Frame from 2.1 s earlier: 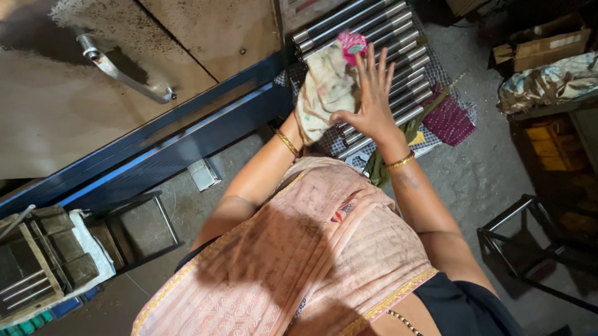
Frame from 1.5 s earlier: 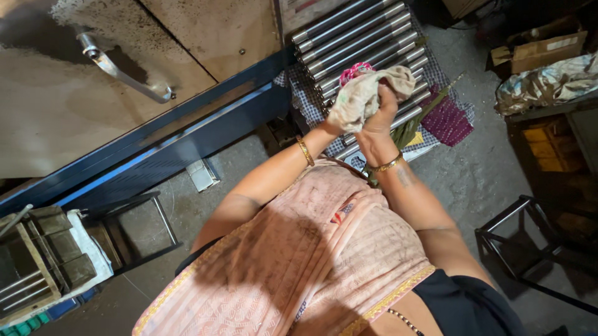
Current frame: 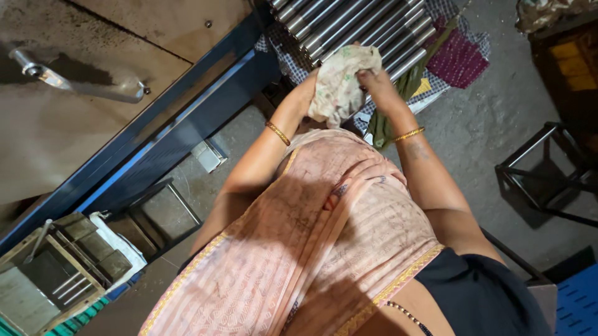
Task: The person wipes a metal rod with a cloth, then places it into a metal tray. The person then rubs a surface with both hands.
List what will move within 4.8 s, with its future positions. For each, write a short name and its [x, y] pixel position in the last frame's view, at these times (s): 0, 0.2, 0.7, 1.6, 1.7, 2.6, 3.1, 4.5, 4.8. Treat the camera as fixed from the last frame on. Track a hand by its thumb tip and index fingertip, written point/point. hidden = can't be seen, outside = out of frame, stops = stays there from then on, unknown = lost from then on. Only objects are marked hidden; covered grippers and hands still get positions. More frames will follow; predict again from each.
cream and pink rag: [342, 82] [321, 70] [303, 72] [337, 63] [357, 60] [298, 7] [267, 24] [360, 42] [344, 26]
shiny steel tube: [394, 76] [394, 76] [382, 89] [417, 89] [424, 62] [71, 277] hidden [292, 66] [257, 40]
left hand: [344, 61]/[357, 62] [308, 54]/[326, 47] [275, 59]/[290, 43] [323, 34]/[343, 12] [350, 29]/[371, 4] outside outside [357, 42]/[340, 12] [345, 21]/[341, 10]
right hand: [354, 64]/[351, 45] [378, 61]/[378, 69] [340, 100]/[348, 116] [399, 110]/[403, 105] [398, 109]/[408, 93] [370, 110]/[379, 77] [377, 135]/[364, 107] [385, 3]/[353, 5] [338, 55]/[344, 34]

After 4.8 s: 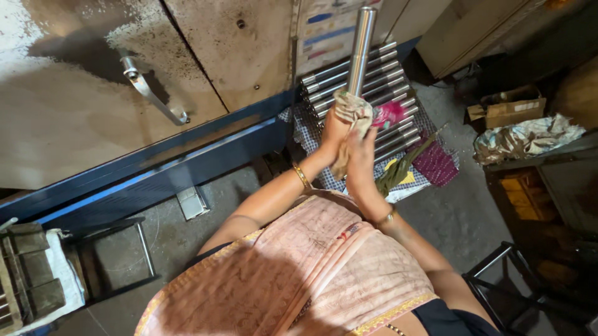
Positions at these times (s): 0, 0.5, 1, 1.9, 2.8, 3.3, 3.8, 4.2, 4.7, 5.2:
cream and pink rag: [360, 114] [367, 153] [374, 147] [375, 156] [370, 89] [363, 94] stops
shiny steel tube: [356, 79] [405, 129] [468, 154] [483, 165] [488, 186] [388, 166] [335, 162] [313, 159] [299, 149] [148, 178]
olive green cloth swab on a stick: [402, 168] [402, 168] [402, 168] [402, 168] [402, 168] [402, 168] [409, 160] [406, 167] [435, 142] [365, 166]
left hand: [362, 111]/[359, 103] [375, 154]/[371, 146] [376, 161]/[373, 151] [374, 153]/[362, 154] [374, 106]/[361, 73] [369, 134]/[378, 144] [321, 138]/[327, 146] [296, 140]/[300, 147] [308, 129]/[300, 141] [100, 157]/[125, 170]
right hand: [355, 131]/[360, 118] [429, 130]/[425, 112] [539, 143]/[510, 150] [560, 160]/[523, 172] [546, 188]/[521, 180] [386, 176]/[388, 153] [385, 165]/[403, 164] [396, 166]/[404, 163] [404, 166]/[415, 151] [388, 186]/[387, 170]

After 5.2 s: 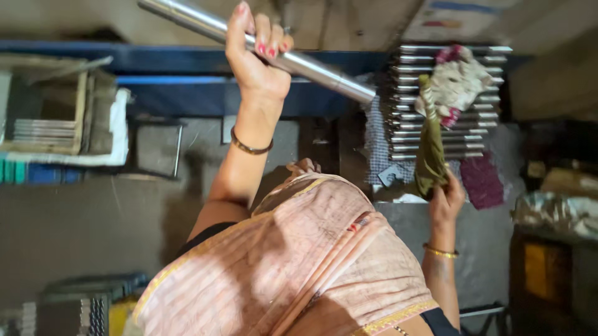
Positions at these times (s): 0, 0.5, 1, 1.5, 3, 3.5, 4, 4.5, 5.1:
shiny steel tube: [262, 49] [194, 107] [169, 132] [137, 125] [331, 133] [378, 154] [371, 171] [381, 157] [317, 122]
olive green cloth swab on a stick: [431, 145] [368, 153] [342, 161] [362, 155] [386, 72] [448, 137] [469, 167] [469, 159] [436, 180]
left hand: [239, 8]/[248, 32] [158, 76]/[173, 96] [124, 98]/[138, 117] [72, 94]/[93, 112] [342, 142]/[333, 146] [379, 158]/[380, 156] [375, 179]/[372, 174] [383, 165]/[383, 162] [326, 129]/[321, 122]
right hand: [436, 179]/[443, 164] [411, 168]/[393, 152] [368, 187]/[364, 165] [452, 155]/[436, 165] [398, 68]/[380, 61] [475, 113]/[473, 114] [508, 167]/[479, 149] [467, 150]/[456, 150] [463, 160]/[457, 163]

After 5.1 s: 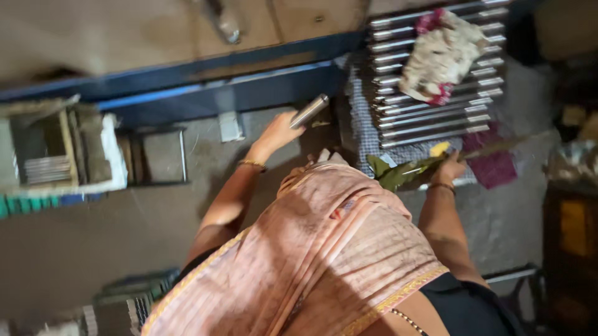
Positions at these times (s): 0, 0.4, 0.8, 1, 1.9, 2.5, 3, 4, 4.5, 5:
shiny steel tube: [294, 122] [305, 124] [280, 145] [253, 158] [188, 209] [135, 224] [160, 216] [172, 192] [157, 178] [156, 167]
olive green cloth swab on a stick: [435, 163] [437, 158] [450, 153] stops
left hand: [304, 129]/[299, 121] [316, 125]/[312, 114] [290, 148]/[289, 136] [272, 158]/[266, 147] [220, 203]/[213, 195] [124, 214]/[129, 218] [158, 186]/[164, 192] [158, 186]/[171, 178] [134, 179]/[142, 173] [149, 168]/[148, 163]
right hand: [464, 138]/[458, 141] [429, 132]/[430, 138] [309, 152]/[300, 134] [295, 155]/[285, 144] [176, 233]/[161, 217] [178, 214]/[157, 197] [139, 249]/[122, 235] [179, 193]/[172, 179] [225, 166]/[222, 151] [224, 184]/[232, 174]

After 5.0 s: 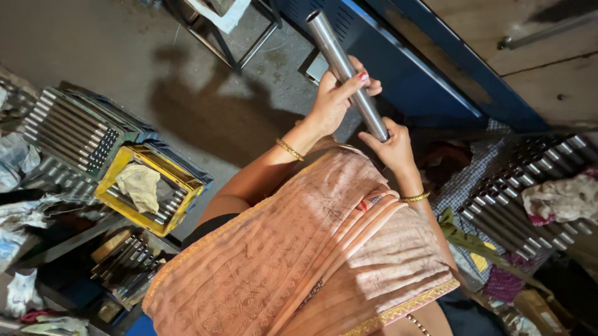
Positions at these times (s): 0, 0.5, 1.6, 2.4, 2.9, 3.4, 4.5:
shiny steel tube: [348, 75] [317, 90] outside outside outside outside outside
left hand: [363, 76]/[360, 69] [284, 23]/[279, 30] outside outside outside outside [235, 13]/[245, 18]
right hand: [361, 136]/[375, 135] [354, 141]/[365, 136] [294, 35]/[308, 43] outside outside outside outside

